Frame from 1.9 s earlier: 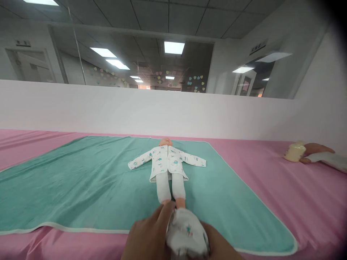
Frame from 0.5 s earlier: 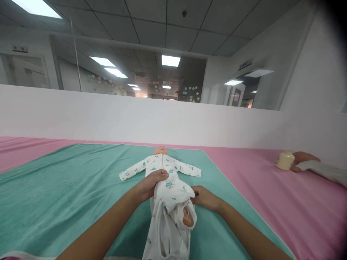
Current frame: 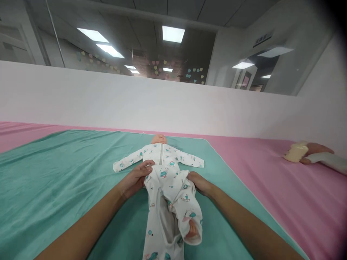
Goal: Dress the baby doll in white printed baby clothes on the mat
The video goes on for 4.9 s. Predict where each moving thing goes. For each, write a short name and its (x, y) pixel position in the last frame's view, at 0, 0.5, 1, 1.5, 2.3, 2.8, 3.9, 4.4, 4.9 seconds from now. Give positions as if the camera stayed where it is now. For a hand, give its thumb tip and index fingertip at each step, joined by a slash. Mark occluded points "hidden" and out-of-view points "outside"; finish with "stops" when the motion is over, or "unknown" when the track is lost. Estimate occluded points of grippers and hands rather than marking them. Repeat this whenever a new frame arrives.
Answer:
white printed baby pants: (169, 204) (171, 209) (171, 214) (172, 220) (174, 214) (169, 220) (157, 224) (157, 220) (165, 215)
left hand: (151, 168)/(153, 164) (156, 178)/(159, 165) (161, 189)/(167, 169) (159, 196)/(167, 182) (171, 198)/(173, 195) (171, 200)/(172, 198) (168, 184)/(169, 185) (164, 178)/(173, 183) (163, 177)/(172, 181)
right hand: (185, 174)/(185, 182) (185, 176)/(178, 184) (185, 196)/(189, 199) (184, 182)/(186, 187) (178, 172)/(174, 172) (175, 184)/(164, 186) (164, 209)/(156, 198) (169, 217)/(158, 190) (168, 217)/(158, 204)

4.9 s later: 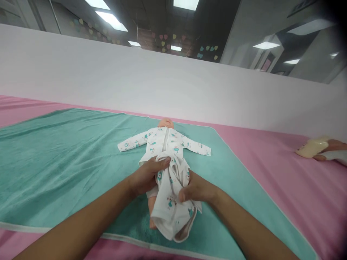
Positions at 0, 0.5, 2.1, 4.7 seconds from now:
white printed baby pants: (173, 199) (175, 196) (182, 195) (149, 225)
baby doll: (165, 145) (165, 145) (165, 145) (173, 154)
left hand: (172, 160)/(182, 165) (175, 161)/(180, 170) (178, 194)/(188, 155) (139, 238)/(135, 234)
right hand: (178, 201)/(165, 187) (182, 175)/(169, 168) (187, 182)/(177, 172) (160, 232)/(150, 213)

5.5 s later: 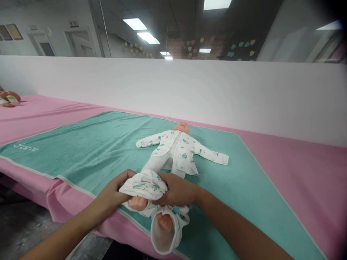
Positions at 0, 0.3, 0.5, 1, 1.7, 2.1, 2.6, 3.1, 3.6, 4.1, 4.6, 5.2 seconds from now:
white printed baby pants: (155, 201) (155, 200) (158, 190) (170, 193) (170, 193) (170, 193) (169, 195) (168, 205) (170, 196) (171, 194) (172, 190) (175, 192)
baby doll: (173, 152) (172, 151) (172, 145) stops
white printed baby jacket: (176, 148) (176, 148) (176, 148) (172, 143) stops
left hand: (139, 193)/(138, 185) (137, 167)/(140, 171) (151, 152)/(149, 159) (158, 147)/(164, 148) (167, 154)/(165, 149) (143, 143)/(141, 144) (159, 158)/(162, 159) (160, 174)/(161, 174) (156, 185)/(153, 188) (161, 164)/(155, 165) (162, 154)/(158, 154) (151, 173)/(155, 170)
right hand: (153, 206)/(146, 188) (161, 183)/(157, 178) (172, 163)/(167, 169) (186, 155)/(186, 158) (183, 157)/(188, 154) (216, 157)/(214, 164) (185, 165)/(188, 171) (177, 189)/(176, 191) (178, 165)/(185, 167) (181, 164)/(185, 164) (191, 161)/(190, 159) (194, 166)/(195, 165)

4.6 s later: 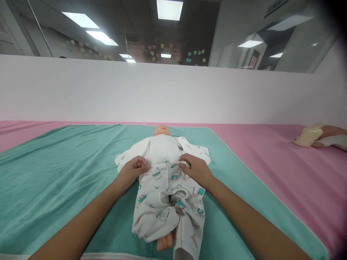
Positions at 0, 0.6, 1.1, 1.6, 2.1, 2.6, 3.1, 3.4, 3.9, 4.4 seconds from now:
left hand: (152, 165)/(146, 167) (144, 191)/(148, 186) (150, 183)/(144, 178) (150, 179)/(146, 174) (148, 180)/(147, 175) (148, 180)/(146, 174) (150, 183)/(147, 176) (150, 182)/(147, 176) (148, 183)/(148, 176) (152, 179)/(147, 176)
right hand: (182, 164)/(181, 162) (185, 168)/(186, 167) (184, 173)/(180, 153) (185, 174)/(176, 166) (184, 166)/(182, 166) (187, 169)/(186, 165) (179, 170)/(181, 168) (185, 160)/(187, 165) (188, 173)/(191, 174) (187, 163)/(183, 162)

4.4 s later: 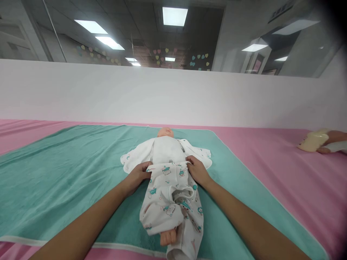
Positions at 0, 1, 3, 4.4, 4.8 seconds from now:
white printed baby pants: (172, 198) (172, 189) (171, 185) stops
left hand: (155, 177)/(151, 174) (151, 157)/(152, 157) (157, 158)/(155, 160) unknown
right hand: (189, 164)/(185, 162) (182, 153)/(176, 153) (179, 149)/(176, 153) (176, 156)/(173, 150) (181, 159)/(179, 156)

